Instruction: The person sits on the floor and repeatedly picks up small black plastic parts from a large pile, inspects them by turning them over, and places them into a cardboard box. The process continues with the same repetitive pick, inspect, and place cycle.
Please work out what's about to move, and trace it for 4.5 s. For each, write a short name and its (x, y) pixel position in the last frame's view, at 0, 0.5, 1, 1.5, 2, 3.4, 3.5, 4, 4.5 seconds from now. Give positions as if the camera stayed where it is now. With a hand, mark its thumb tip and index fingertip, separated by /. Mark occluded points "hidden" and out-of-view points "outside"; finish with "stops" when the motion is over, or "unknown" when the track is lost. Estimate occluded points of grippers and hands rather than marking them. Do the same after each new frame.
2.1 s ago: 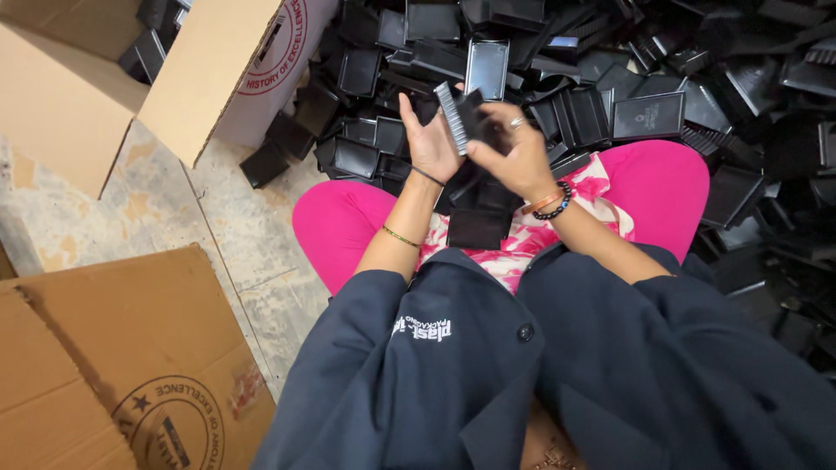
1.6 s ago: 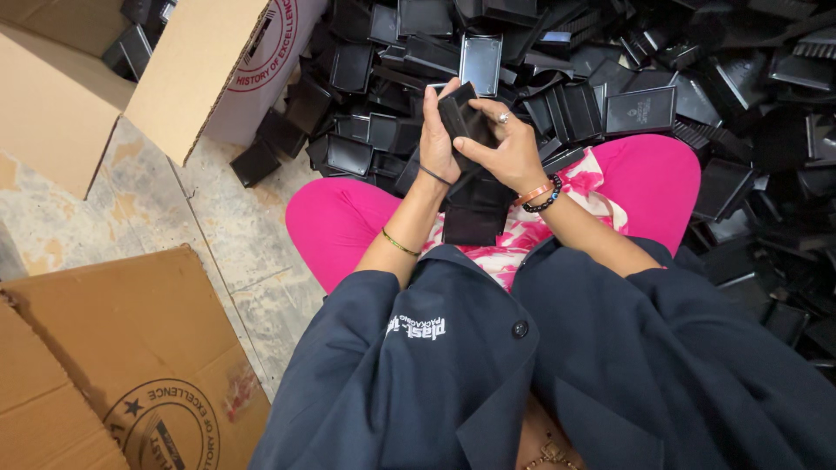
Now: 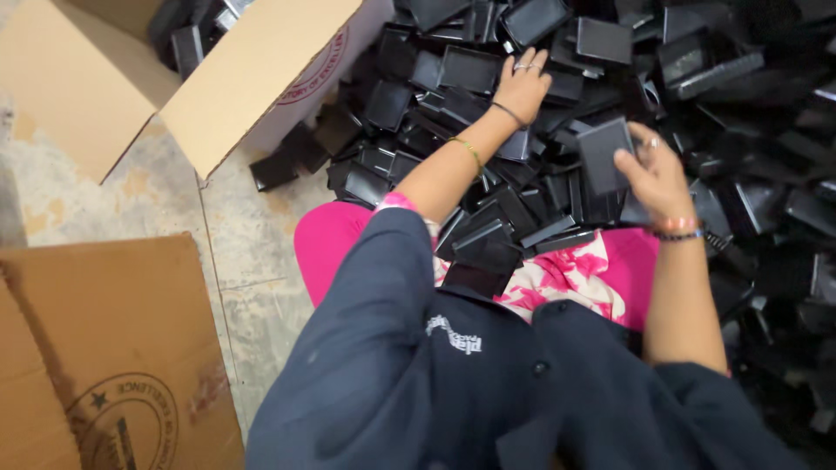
black ribbed plastic case: (606, 155) (592, 166) (472, 185) (466, 190) (470, 179) hidden hidden hidden hidden
black ribbed plastic case: hidden hidden hidden hidden hidden (626, 127) (618, 152) (581, 175) (503, 160)
left hand: (546, 89)/(555, 68) (481, 158)/(472, 134) (448, 152)/(480, 156) (444, 153)/(467, 153) (459, 158)/(461, 158) (566, 71)/(565, 70) (571, 65)/(568, 56) (556, 108)/(554, 62) (496, 173)/(487, 141)
right hand: (610, 153)/(624, 122) (570, 184)/(603, 149) (473, 199)/(491, 164) (459, 224)/(475, 182) (483, 200)/(493, 188) (609, 136)/(632, 135) (597, 173)/(619, 164) (566, 195)/(590, 181) (494, 202)/(519, 168)

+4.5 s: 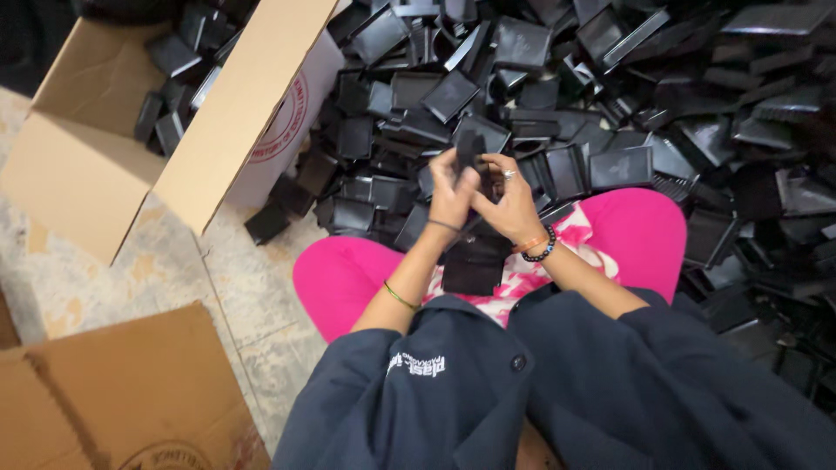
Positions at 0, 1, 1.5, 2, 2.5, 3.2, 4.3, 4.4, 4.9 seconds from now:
black ribbed plastic case: (473, 157) (451, 180) (208, 105) (147, 129) stops
black ribbed plastic case: hidden hidden hidden hidden (459, 96) (390, 180) (464, 201) (465, 202) (451, 199)
left hand: (468, 169)/(454, 144) (439, 184)/(430, 168) (244, 114)/(198, 104) (466, 113)/(457, 83) (475, 102)/(467, 85) (355, 150)/(370, 144) (419, 171)/(451, 162) (423, 170)/(456, 165) (451, 194)/(442, 166)
right hand: (471, 192)/(486, 156) (454, 211)/(468, 167) (506, 119)/(515, 98) (584, 51)/(635, 20) (500, 177)/(515, 146) (497, 119)/(515, 102) (471, 231)/(477, 195) (467, 236)/(473, 201) (464, 216)/(465, 195)

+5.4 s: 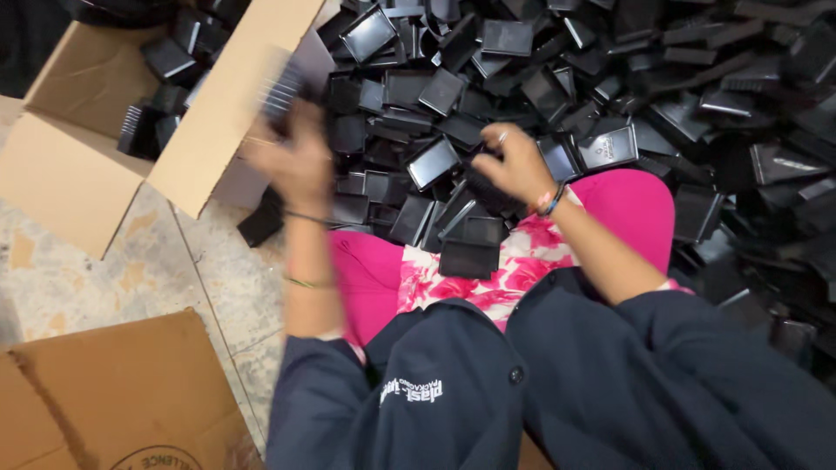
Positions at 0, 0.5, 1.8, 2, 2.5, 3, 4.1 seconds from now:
black ribbed plastic case: (282, 94) (141, 118) hidden hidden hidden hidden hidden
black ribbed plastic case: hidden hidden (455, 200) (446, 199) (450, 203) (429, 194) hidden
left hand: (304, 111)/(273, 102) (456, 139)/(448, 119) (420, 175)/(442, 165) (401, 179)/(426, 166) (433, 183)/(427, 166) (425, 183)/(413, 158) (483, 101)/(482, 75)
right hand: (476, 161)/(485, 136) (496, 68)/(498, 63) (456, 219)/(465, 180) (458, 216)/(459, 183) (449, 226)/(454, 189) (451, 208)/(444, 190) (544, 90)/(559, 58)

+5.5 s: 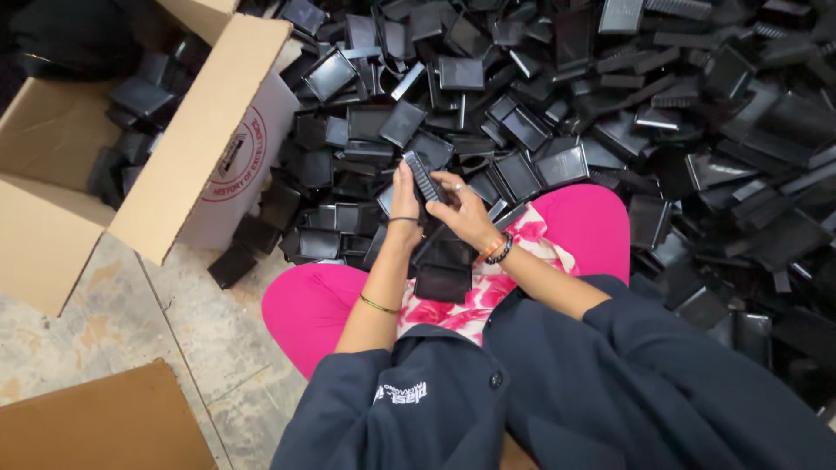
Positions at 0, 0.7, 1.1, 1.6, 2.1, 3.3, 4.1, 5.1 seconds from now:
black ribbed plastic case: (426, 180) (421, 200) (129, 76) (148, 94) (148, 94) (148, 94) (148, 94) hidden
black ribbed plastic case: hidden hidden hidden (493, 140) (408, 175) (411, 177) hidden hidden
left hand: (398, 165)/(409, 153) (408, 174)/(400, 174) (153, 95)/(97, 89) (428, 164)/(413, 143) (394, 150)/(377, 139) (407, 165)/(396, 147) unknown
right hand: (431, 206)/(432, 175) (435, 214)/(436, 204) (482, 151)/(491, 133) (489, 154)/(495, 125) (432, 186)/(437, 153) (417, 208)/(418, 175) (474, 188)/(477, 175) (551, 161)/(548, 149)

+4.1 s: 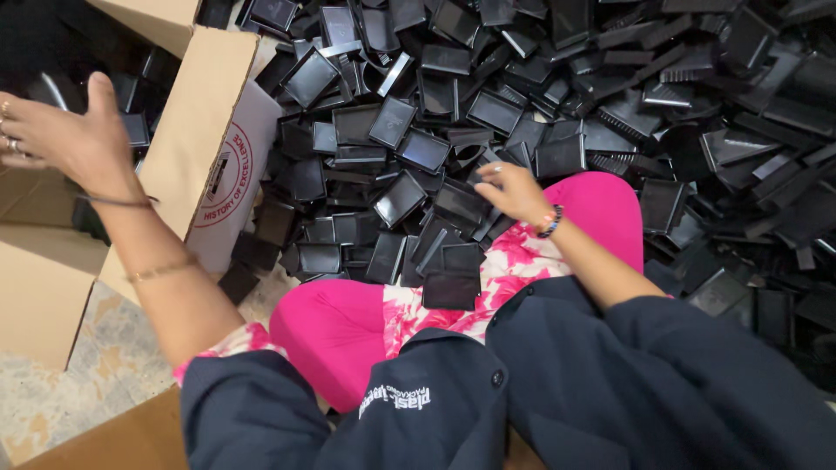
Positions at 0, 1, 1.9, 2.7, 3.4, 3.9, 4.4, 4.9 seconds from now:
black ribbed plastic case: hidden (542, 163) (515, 142) (443, 168) (199, 183) hidden hidden hidden
black ribbed plastic case: hidden hidden hidden hidden hidden hidden (569, 160) (541, 144)
black plastic case half: hidden hidden hidden hidden hidden hidden (487, 97) (477, 159)
right hand: (476, 185)/(479, 170) (556, 145)/(552, 132) (510, 169)/(525, 137) (453, 206)/(455, 170) (474, 199)/(478, 173) (490, 127)/(483, 112) (570, 155)/(570, 131) (537, 176)/(550, 141)

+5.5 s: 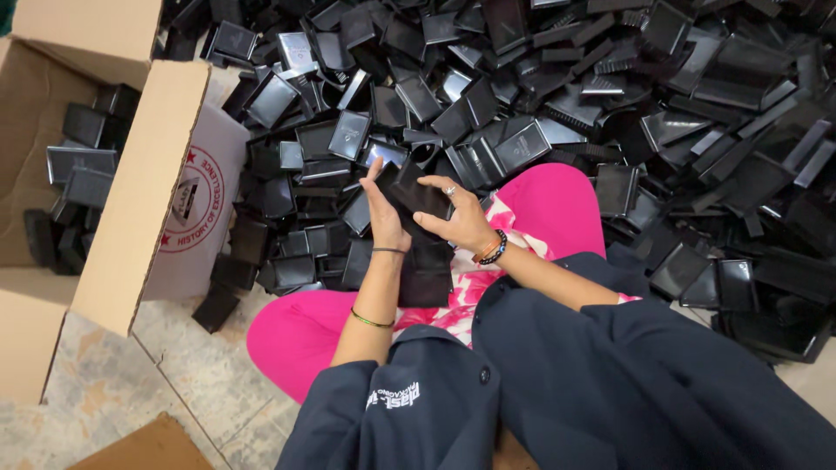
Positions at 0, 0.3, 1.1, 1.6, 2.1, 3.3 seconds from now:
black ribbed plastic case: (413, 196) (419, 203) (261, 187) hidden hidden hidden
black plastic case half: (397, 196) (406, 203) (250, 188) hidden hidden hidden
left hand: (370, 182)/(385, 161) (384, 189)/(392, 172) (267, 184)/(241, 170) (337, 148)/(318, 124) (431, 182)/(423, 164) (444, 227)/(441, 215)
right hand: (418, 219)/(421, 183) (418, 229)/(417, 193) (390, 249)/(379, 222) (579, 446)/(518, 426) (453, 227)/(439, 196) outside

